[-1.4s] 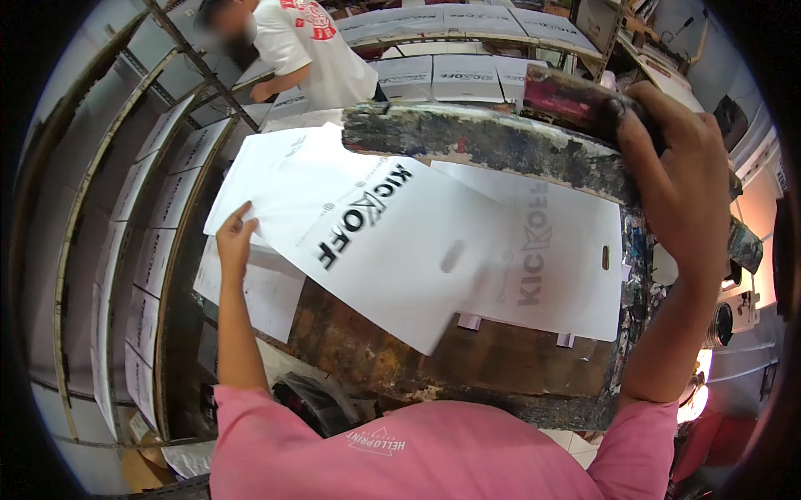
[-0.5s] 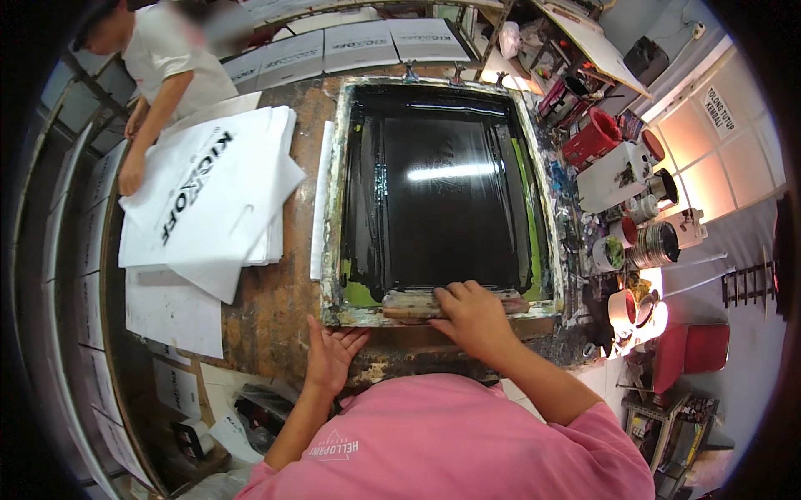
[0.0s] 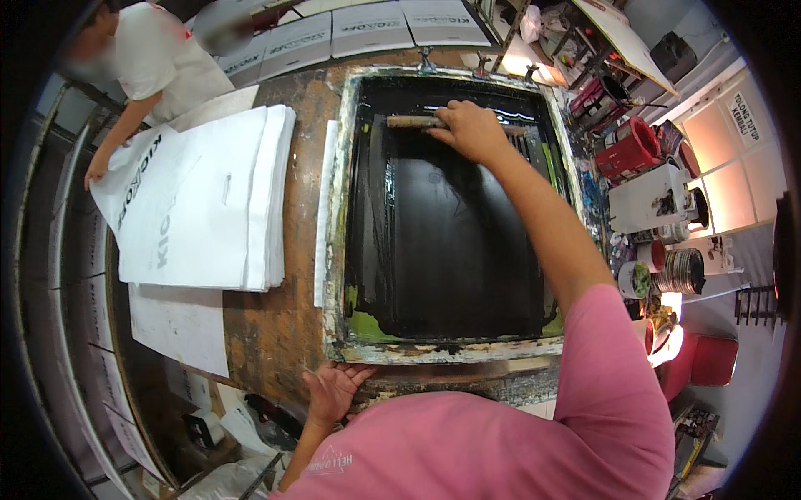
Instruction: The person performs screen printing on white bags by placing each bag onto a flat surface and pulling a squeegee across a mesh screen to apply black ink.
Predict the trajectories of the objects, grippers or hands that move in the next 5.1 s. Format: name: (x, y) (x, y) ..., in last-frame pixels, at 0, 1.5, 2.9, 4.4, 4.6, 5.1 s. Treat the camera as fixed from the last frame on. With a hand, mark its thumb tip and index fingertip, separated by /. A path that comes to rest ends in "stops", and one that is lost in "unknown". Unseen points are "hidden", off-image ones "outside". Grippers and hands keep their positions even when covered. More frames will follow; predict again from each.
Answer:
screen printing frame: (453, 219) (475, 205) (487, 203) (450, 219) (453, 221) (496, 273)
wooden squeegee: (457, 125) (534, 99) (548, 139) (445, 133) (462, 233) (519, 289)
left hand: (296, 371)/(347, 347) (399, 328)/(355, 282) (204, 269)/(205, 217) (280, 367)/(335, 358) (282, 363)/(339, 351) (219, 380)/(285, 320)
right hand: (432, 134)/(445, 121) (601, 141)/(626, 111) (562, 178)/(613, 86) (420, 145)/(433, 132) (439, 247)/(450, 226) (476, 305)/(513, 273)

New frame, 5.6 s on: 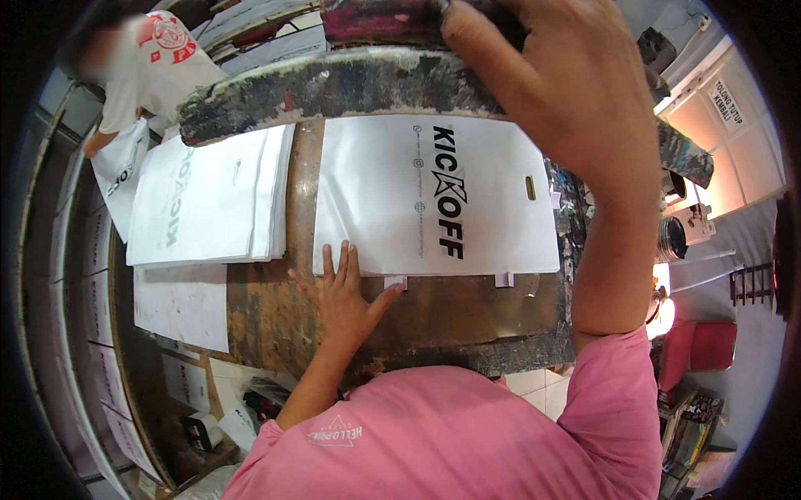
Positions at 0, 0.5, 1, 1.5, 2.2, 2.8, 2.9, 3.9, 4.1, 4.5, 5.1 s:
screen printing frame: (425, 90) (363, 47) (395, 80) (436, 190) (438, 188) (441, 188) (442, 187) (371, 80) (371, 57) (373, 63) (369, 86)
wooden squeegee: (432, 22) (436, 14) (439, 7) (457, 289) (436, 113) (451, 201) (455, 261) (446, 8) outside outside (444, 19)
white KICKOFF bag: (432, 196) (380, 191) (214, 223) (221, 203) stops
white KICKOFF bag: hidden (411, 200) (411, 200) (411, 200) (411, 200) (411, 200) (411, 200) (411, 200) (414, 197) (398, 186) (220, 206)
left hand: (395, 283)/(355, 243) (253, 238)/(240, 223) (135, 224)/(115, 213) (288, 310)/(341, 298) (296, 336)/(341, 313) (285, 332)/(338, 317) (285, 331)/(337, 315) (402, 286)/(352, 246) (394, 237)/(364, 212) (295, 225)/(282, 205) (132, 222)/(117, 206)
right hand: outside/(528, 43) outside/(507, 2) (472, 12)/outside (444, 304)/(449, 278) (419, 122)/(427, 111) (429, 212)/(443, 195) (432, 270)/(447, 249) (488, 9)/outside outside (493, 4)/outside (488, 18)/outside

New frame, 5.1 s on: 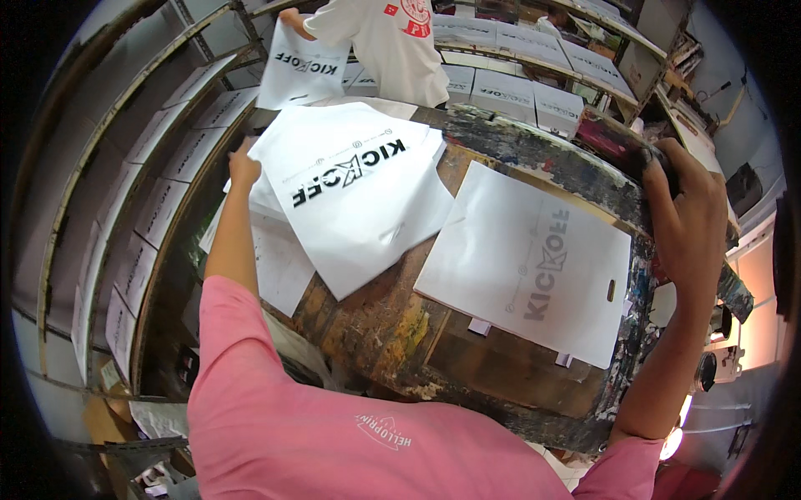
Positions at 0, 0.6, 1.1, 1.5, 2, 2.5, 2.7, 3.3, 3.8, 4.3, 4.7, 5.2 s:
screen printing frame: (563, 169) (545, 263) (544, 266) (548, 266) (551, 267) (595, 259) (601, 233) (595, 158) (582, 174) (559, 236) (546, 265) (545, 264)
wooden squeegee: (626, 147) (530, 345) (550, 271) (571, 186) (543, 315) (618, 234) (624, 191) (627, 128) (629, 148) (589, 239) (519, 355) (564, 205)
white KICKOFF bag: (350, 187) (363, 177) (363, 177) (363, 177) (363, 177) (363, 177) (363, 177) (363, 177) (363, 177) hidden hidden hidden
white KICKOFF bag: (526, 260) (526, 260) (526, 260) (526, 260) (526, 260) (526, 260) (526, 260) (554, 255) (374, 237) (356, 195) stops
left hand: (265, 154)/(258, 133) (393, 299)/(438, 314) (381, 318)/(419, 332) (363, 326)/(416, 332) (367, 319)/(420, 329) (452, 314)/(468, 255) (473, 335)/(455, 280) (456, 251)/(451, 231) (292, 175)/(292, 149) (416, 289)/(453, 243) (394, 312)/(430, 326) (375, 326)/(422, 332)
right hand: (652, 162)/(665, 148) (524, 358)/(534, 336) (534, 278)/(544, 263) (555, 187)/(563, 184) (522, 315)/(539, 303) (610, 242)/(631, 245) (631, 199)/(651, 188) (652, 126)/(668, 151) (652, 155)/(668, 159) (603, 260)/(629, 219) (502, 367)/(516, 347) (550, 209)/(560, 202)

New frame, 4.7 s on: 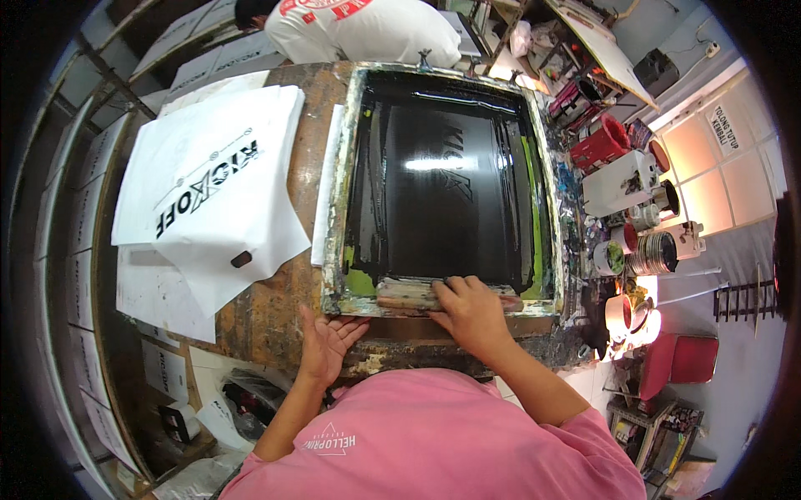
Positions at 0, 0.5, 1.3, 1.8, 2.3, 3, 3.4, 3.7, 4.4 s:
screen printing frame: (441, 190) (440, 188) (448, 195) (497, 162) (475, 28) (434, 62) (450, 181) (447, 194) (443, 191)
wooden squeegee: (448, 296) (441, 118) (457, 278) (513, 112) (508, 66) (497, 11) (470, 195) (448, 296) (441, 95)
white KICKOFF bag: (452, 244) (452, 244) (452, 244) (452, 244) (449, 192) (257, 195) (224, 158) stops
left hand: (297, 306)/(344, 301) (286, 330)/(339, 311) (280, 324)/(335, 309) (382, 304)/(352, 234) (393, 229)/(362, 193) (144, 206)/(137, 184) (232, 291)/(314, 232) (290, 298)/(344, 293) (275, 332)/(329, 318)
right hand: (436, 315)/(441, 289) (427, 127)/(436, 117) (442, 284)/(459, 261) (522, 125)/(555, 123) outside/(584, 25) (556, 23)/(563, 13) (492, 217)/(512, 148) (438, 312)/(441, 285) (424, 99)/(431, 91)

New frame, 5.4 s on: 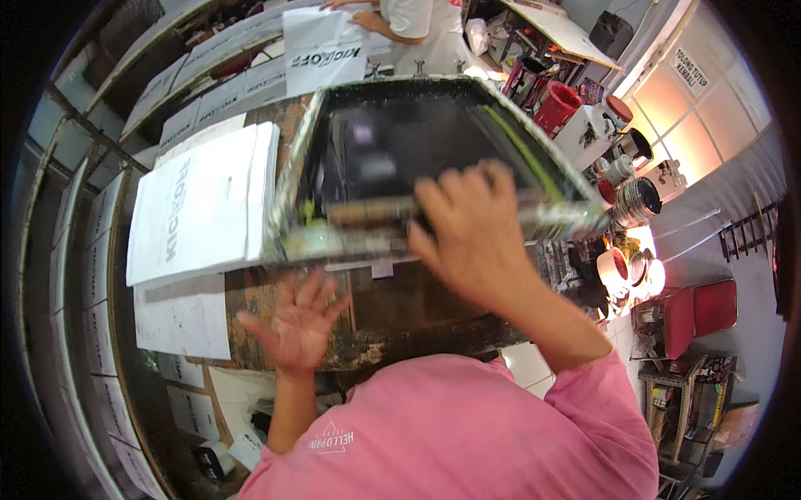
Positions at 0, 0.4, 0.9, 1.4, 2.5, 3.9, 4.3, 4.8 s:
screen printing frame: (425, 162) (382, 123) (328, 48) (330, 72) hidden hidden hidden hidden
wooden squeegee: (438, 209) (375, 69) hidden hidden hidden hidden hidden hidden
white KICKOFF bag: (371, 168) (371, 168) (393, 142) (283, 215) (196, 141) stops
white KICKOFF bag: hidden hidden (387, 166) (387, 166) (424, 187) (417, 193) (418, 194) (405, 194)
left hand: (235, 316)/(289, 269) (374, 283)/(332, 247) (331, 209)/(313, 192) (163, 253)/(151, 234) (364, 277)/(375, 265) (437, 153)/(408, 115) (437, 155)/(408, 117) (469, 261)/(458, 224)
right hand: (411, 227)/(431, 201) (403, 63)/(429, 57) outside/(414, 9) (377, 5)/(427, 33) unknown

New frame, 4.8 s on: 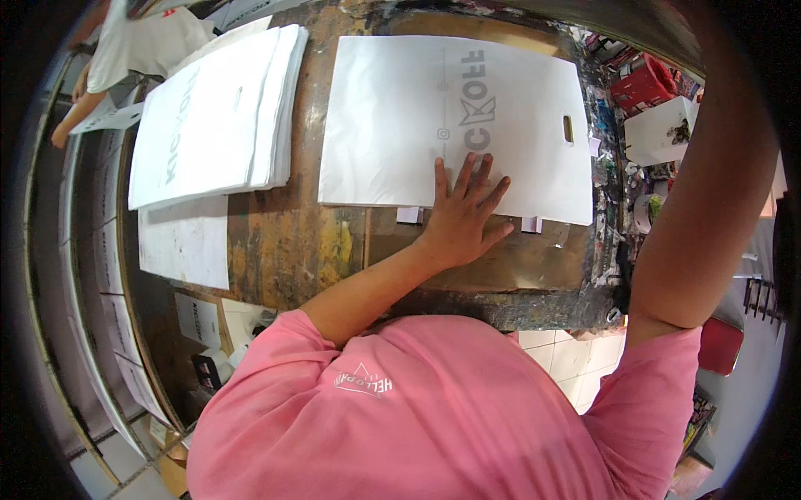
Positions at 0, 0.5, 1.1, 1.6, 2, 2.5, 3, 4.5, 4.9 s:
screen printing frame: hidden hidden (466, 129) (460, 123) (464, 127) (473, 123) (445, 20) (452, 18) (459, 118)
wooden squeegee: hidden hidden (462, 237) (464, 63) (455, 27) (482, 227) outside outside (471, 236)
left hand: (512, 225)/(509, 178) (505, 226)/(498, 179) (298, 244)/(367, 239) (300, 275)/(360, 252) (289, 279)/(353, 254) (287, 269)/(349, 250) (402, 226)/(354, 174) (188, 188)/(199, 148) (299, 245)/(361, 238)

